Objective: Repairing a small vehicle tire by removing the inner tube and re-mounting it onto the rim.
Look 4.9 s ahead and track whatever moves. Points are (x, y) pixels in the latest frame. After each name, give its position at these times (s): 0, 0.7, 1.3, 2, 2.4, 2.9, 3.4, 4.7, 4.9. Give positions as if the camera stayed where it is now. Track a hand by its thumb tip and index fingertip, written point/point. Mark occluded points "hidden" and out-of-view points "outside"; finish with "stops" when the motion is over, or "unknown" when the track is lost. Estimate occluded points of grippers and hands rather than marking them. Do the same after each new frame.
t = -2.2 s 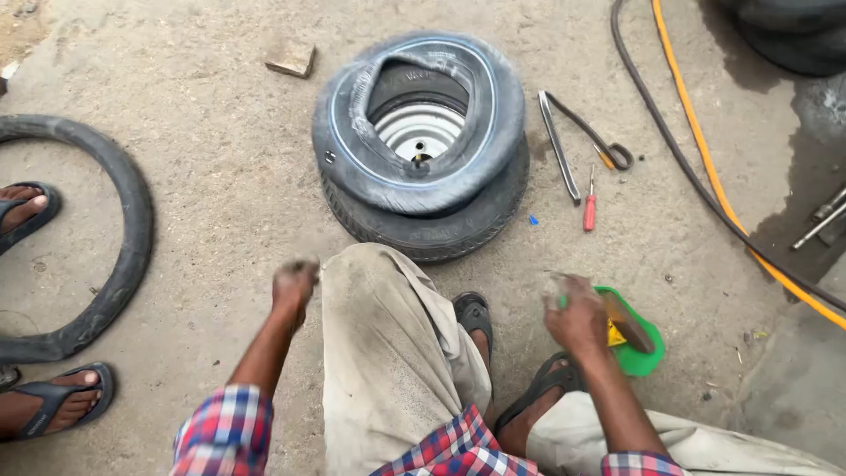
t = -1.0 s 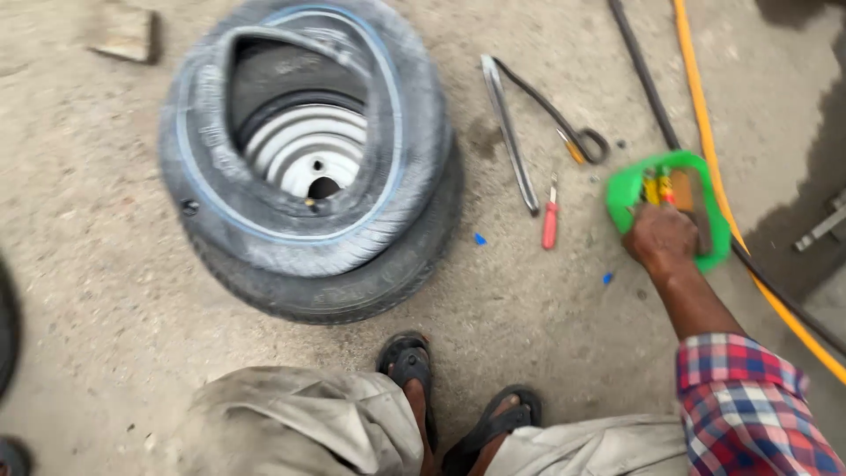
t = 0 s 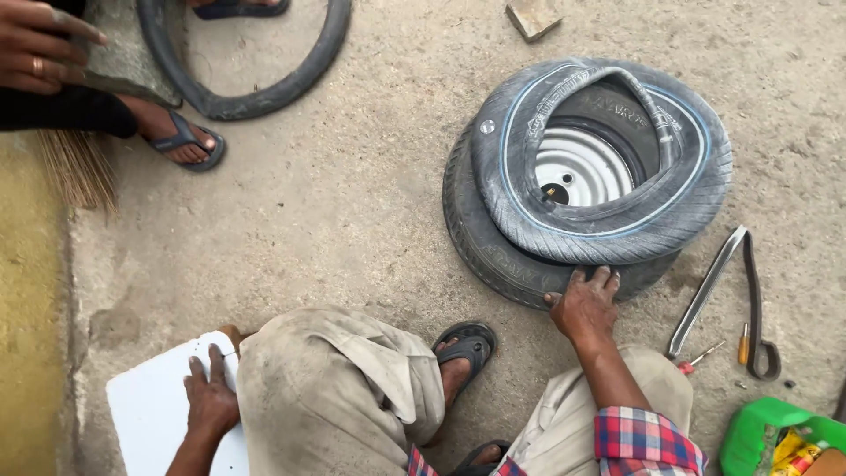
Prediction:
dusty inner tube with blue stripe: (601, 159) (601, 159) (579, 169) (596, 180) (490, 76) (412, 54) stops
black tire on silver rim: (558, 193) (558, 193) (558, 193) (558, 193) (558, 193) (554, 196) (584, 181) (620, 141) (620, 142)
low white-topped stool: (178, 407) (218, 379) hidden hidden hidden hidden hidden hidden hidden
left hand: (255, 373)/(204, 340) (320, 151)/(292, 129) (512, 137)/(478, 89) (505, 124)/(488, 105) (371, 40)/(366, 29) (420, 57)/(414, 60) (478, 98)/(490, 106) (540, 93)/(578, 117) (533, 92)/(574, 118)
right hand: (541, 293)/(581, 264) (548, 298)/(597, 264) (535, 306)/(587, 267) (597, 254)/(631, 265) (555, 120)/(588, 115) (441, 250)/(499, 196) (650, 144)/(605, 164) (667, 200)/(612, 195) (651, 201)/(600, 209)

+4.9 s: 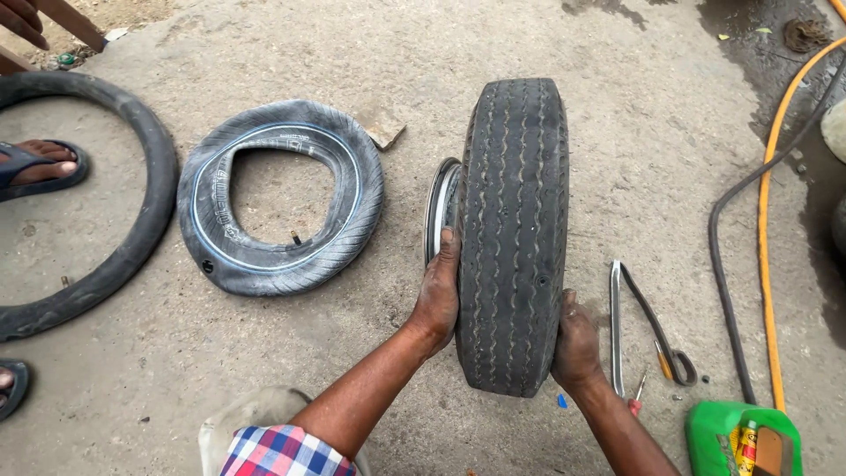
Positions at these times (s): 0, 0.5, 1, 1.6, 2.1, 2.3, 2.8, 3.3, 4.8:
black tire on silver rim: (510, 238) (532, 321) (532, 246) (528, 247) (532, 271) (536, 301) (543, 264) (542, 263) (538, 305)
left hand: (446, 239)/(476, 239) (440, 200)/(483, 207) (499, 258)/(496, 225) (470, 271)/(500, 265) (449, 232)/(506, 253) (455, 229)/(498, 230) (511, 273)/(505, 245) (507, 273)/(498, 242) (491, 268)/(491, 273)
right hand: (568, 292)/(524, 306) (633, 236)/(551, 243) (603, 275)/(552, 259) (575, 302)/(532, 288) (608, 277)/(550, 271) (643, 252)/(560, 253) (637, 259)/(578, 245) (635, 256)/(574, 239) (626, 294)/(570, 287)

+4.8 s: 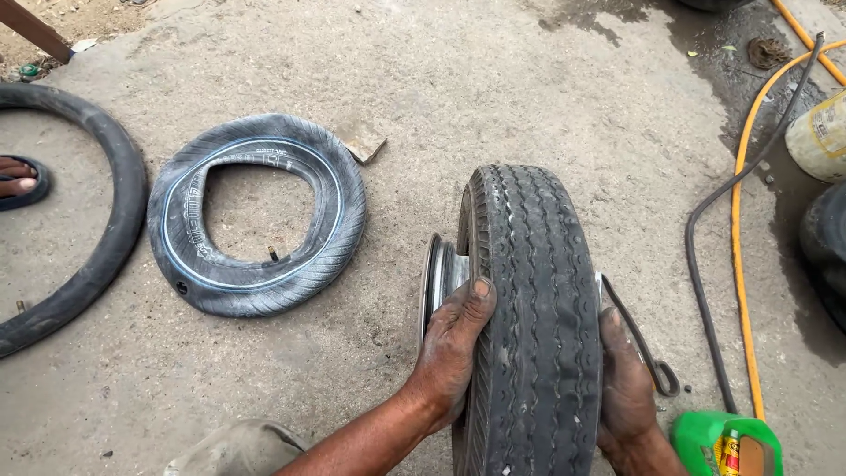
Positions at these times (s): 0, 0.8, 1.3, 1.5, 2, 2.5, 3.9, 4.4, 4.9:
black tire on silver rim: (526, 321) (536, 325) (539, 324) (538, 324) (539, 325) (524, 313) (512, 359) (509, 332) (500, 312)
left hand: (479, 290)/(479, 292) (521, 313)/(478, 268) (528, 318)/(482, 270) (531, 321)/(485, 271) (529, 319)/(484, 272) (493, 259)/(460, 237) (478, 268)/(463, 243) (485, 289)/(461, 251) (460, 258)/(446, 222)
right hand: (614, 313)/(558, 305) (557, 391)/(590, 334) (562, 399)/(599, 364) (559, 407)/(591, 360) (581, 387)/(628, 314) (622, 345)/(598, 280) (605, 278)/(536, 280) (605, 278)/(544, 272) (580, 280)/(521, 280)

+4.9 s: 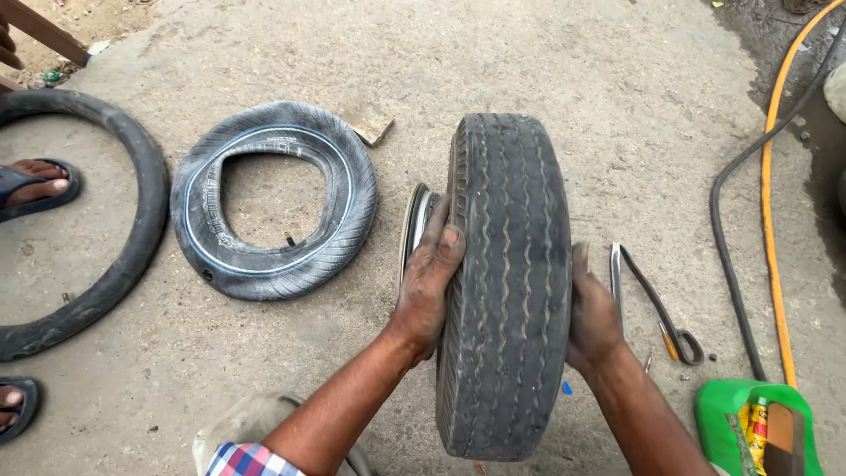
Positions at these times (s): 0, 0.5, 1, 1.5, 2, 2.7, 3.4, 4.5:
black tire on silver rim: (504, 286) (500, 259) (508, 253) (504, 249) (519, 266) (489, 320) (498, 324) (491, 292)
left hand: (456, 231)/(446, 197) (457, 241)/(446, 207) (452, 243)/(450, 215) (437, 226)/(463, 219) (441, 220)/(475, 215) (375, 288)/(352, 289) (420, 345)/(393, 285) (482, 466)/(477, 396)
right hand: (585, 250)/(526, 253) (585, 277)/(532, 271) (585, 259)/(530, 255) (579, 264)/(522, 255) (574, 232)/(526, 264) (528, 282)/(539, 267) (456, 353)/(487, 302) (516, 320)/(477, 279)

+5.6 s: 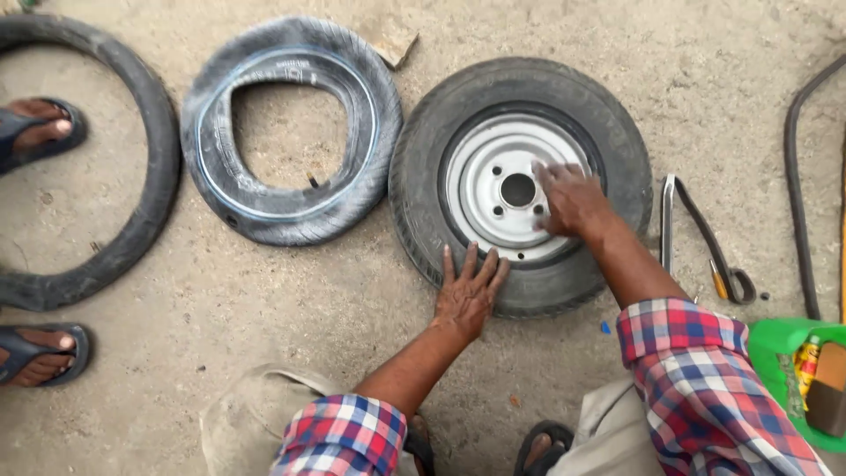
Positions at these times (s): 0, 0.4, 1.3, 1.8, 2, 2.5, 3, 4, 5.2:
silver tire lever: (666, 231) (666, 231) (668, 250) (716, 240) (693, 224) (607, 169) (552, 173) (546, 179) (546, 179)
dark tire lever with looped end: (713, 243) (713, 243) (713, 243) (713, 243) (713, 243) (713, 243) (713, 243) (728, 194) (607, 244)
left hand: (486, 310)/(504, 258) (470, 297)/(498, 257) (482, 328)/(513, 268) (491, 317)/(518, 257) (495, 307)/(521, 254) (506, 317)/(536, 262) (506, 322)/(540, 271) (490, 323)/(522, 265) (473, 294)/(493, 243)
right hand: (528, 234)/(523, 167) (510, 245)/(519, 199) (643, 295)/(649, 297) (727, 237)/(704, 223) (697, 214)/(694, 211) (645, 75)/(635, 60) (544, 116)/(558, 92) (730, 215)/(736, 217) (590, 216)/(609, 198)

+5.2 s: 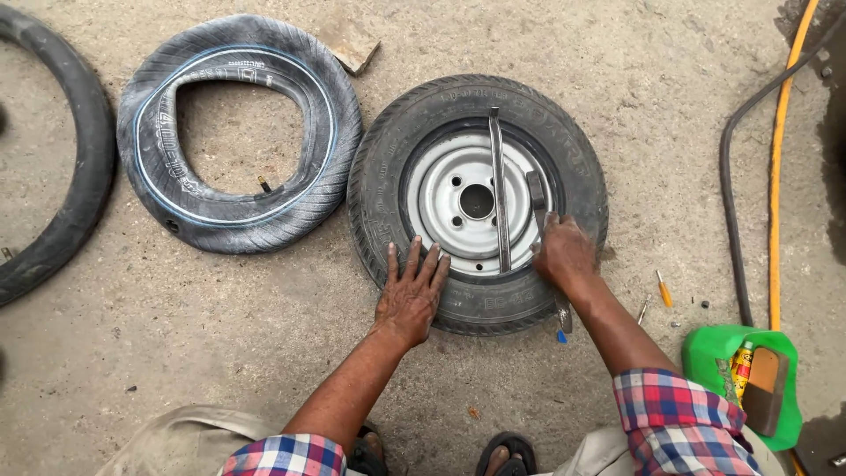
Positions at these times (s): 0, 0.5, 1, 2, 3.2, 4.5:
dark tire lever with looped end: (550, 251) (570, 224) (536, 184) (502, 195) (497, 203) (436, 342)
left hand: (424, 305)/(446, 255) (422, 298)/(447, 253) (421, 295)/(443, 247) (422, 289)/(445, 249) (424, 296)/(452, 248) (395, 330)/(432, 267)
right hand: (537, 236)/(555, 221) (569, 206)/(560, 208) (529, 177)/(534, 160) (506, 178)/(515, 172) (506, 198)/(508, 189) (429, 361)/(422, 336)

